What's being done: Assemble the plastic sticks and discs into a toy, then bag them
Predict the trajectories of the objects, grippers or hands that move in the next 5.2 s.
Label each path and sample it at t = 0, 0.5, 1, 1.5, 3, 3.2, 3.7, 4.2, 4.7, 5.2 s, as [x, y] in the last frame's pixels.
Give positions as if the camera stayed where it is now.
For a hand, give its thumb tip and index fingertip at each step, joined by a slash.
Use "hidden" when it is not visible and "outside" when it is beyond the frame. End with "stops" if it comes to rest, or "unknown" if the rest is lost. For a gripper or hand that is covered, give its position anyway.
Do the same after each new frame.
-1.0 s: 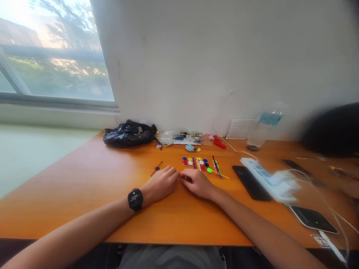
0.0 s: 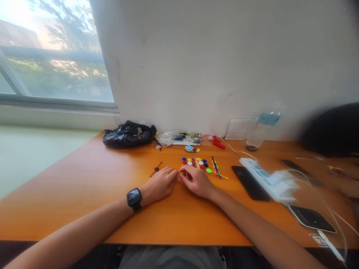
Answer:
green stick with green disc: hidden [171, 169] [167, 171] [164, 167] [157, 165] stops
red plastic stick: hidden hidden hidden hidden [187, 160] [189, 162] [189, 163] [185, 167] [181, 170] [180, 171]
red plastic disc: [185, 163] [185, 163] [185, 163] [185, 163] [185, 163] [185, 163] [185, 163] [181, 167] [177, 169] [178, 171]
left hand: [175, 178]/[177, 180] [171, 171]/[173, 171] [169, 170]/[166, 172] [167, 167]/[169, 168] [179, 183]/[182, 172] [178, 184]/[182, 173] [178, 184]/[182, 173] [178, 184]/[183, 172] [178, 183]/[184, 174] [178, 184]/[185, 176]
right hand: [182, 175]/[181, 175] [193, 162]/[192, 163] [196, 163]/[195, 166] [196, 165]/[195, 168] [192, 162]/[190, 162] [192, 164]/[189, 164] [193, 164]/[190, 165] [188, 170]/[185, 171] [185, 174]/[181, 174] [184, 175]/[179, 174]

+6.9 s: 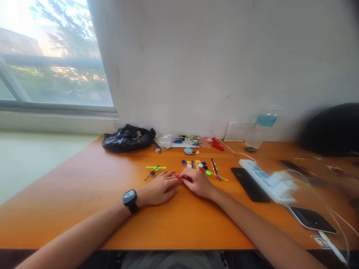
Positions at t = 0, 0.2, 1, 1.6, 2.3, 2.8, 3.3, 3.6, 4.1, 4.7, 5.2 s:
left hand: [176, 190]/[185, 185] [176, 190]/[185, 185] [177, 190]/[185, 185] [177, 190]/[185, 185] [177, 190]/[184, 186] [177, 189]/[185, 186] [177, 189]/[184, 187] [177, 189]/[184, 187] [177, 189]/[186, 187] [179, 185]/[180, 185] [178, 185]/[177, 184]

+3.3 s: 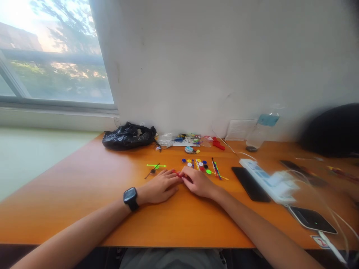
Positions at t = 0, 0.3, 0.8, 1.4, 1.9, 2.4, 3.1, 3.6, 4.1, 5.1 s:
left hand: [177, 188]/[185, 185] [177, 188]/[185, 185] [178, 188]/[186, 185] [180, 184]/[180, 184] [179, 183]/[178, 182] [179, 181]/[180, 177] [175, 184]/[179, 182] [175, 188]/[179, 186] [175, 190]/[180, 188] [179, 184]/[179, 183]
right hand: [185, 178]/[181, 179] [185, 178]/[181, 178] [184, 177]/[183, 179] [180, 179]/[179, 178] [180, 179]/[178, 178] [183, 180]/[176, 173] [185, 185]/[176, 176] [184, 189]/[174, 176] [184, 189]/[173, 179] [183, 182]/[178, 181]

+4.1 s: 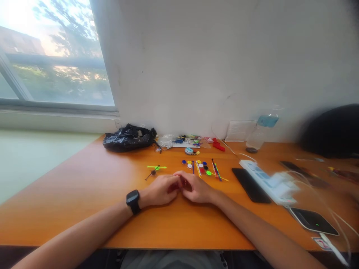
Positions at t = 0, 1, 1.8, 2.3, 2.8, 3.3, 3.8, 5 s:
left hand: [176, 191]/[180, 189] [179, 185]/[179, 184] [177, 184]/[179, 179] [177, 184]/[178, 182] stops
right hand: [184, 190]/[173, 180] [183, 183]/[178, 182] [181, 179]/[178, 177] [181, 182]/[177, 178] [181, 181]/[176, 178] [182, 184]/[179, 183] [182, 184]/[179, 183] [181, 184]/[181, 185]

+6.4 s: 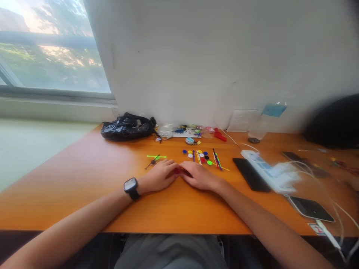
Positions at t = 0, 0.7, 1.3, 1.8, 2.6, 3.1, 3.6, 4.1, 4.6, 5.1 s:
red plastic stick: [179, 170] [180, 170] [181, 170] [179, 169] [180, 170] [181, 170] [180, 171] [178, 172] [166, 166] [152, 163]
red plastic disc: [178, 170] [178, 170] [179, 170] [177, 169] [178, 171] [178, 170] [178, 172] [177, 172] [165, 167] [162, 166]
left hand: [177, 174]/[182, 172] [178, 174]/[181, 173] [178, 173]/[182, 170] [178, 174]/[180, 171] [179, 178]/[180, 155] [178, 176]/[181, 168] [182, 176]/[183, 165] [182, 178]/[180, 176] [170, 163]/[169, 166] [182, 184]/[182, 184]
right hand: [182, 174]/[181, 174] [182, 174]/[181, 174] [181, 171]/[179, 172] [183, 168]/[182, 168] [188, 154]/[187, 160] [185, 160]/[185, 163] [188, 154]/[189, 162] [197, 151]/[197, 153] [196, 157]/[193, 158] [195, 156]/[194, 159]

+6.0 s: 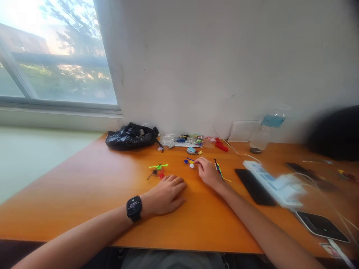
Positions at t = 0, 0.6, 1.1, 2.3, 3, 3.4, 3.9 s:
blue plastic stick: [192, 160] [192, 162] [191, 165] [183, 176] stops
blue plastic disc: [186, 161] [186, 161] [181, 166] [184, 183] stops
left hand: [185, 199]/[185, 194] [183, 193]/[183, 180] [183, 193]/[181, 169] [182, 185]/[185, 180] [180, 180]/[182, 181] stops
right hand: [200, 164]/[194, 165] [199, 165]/[192, 166] [196, 168]/[190, 170] [185, 177]/[183, 179] [183, 176]/[183, 177] [183, 179]/[183, 179] [188, 180]/[188, 181]

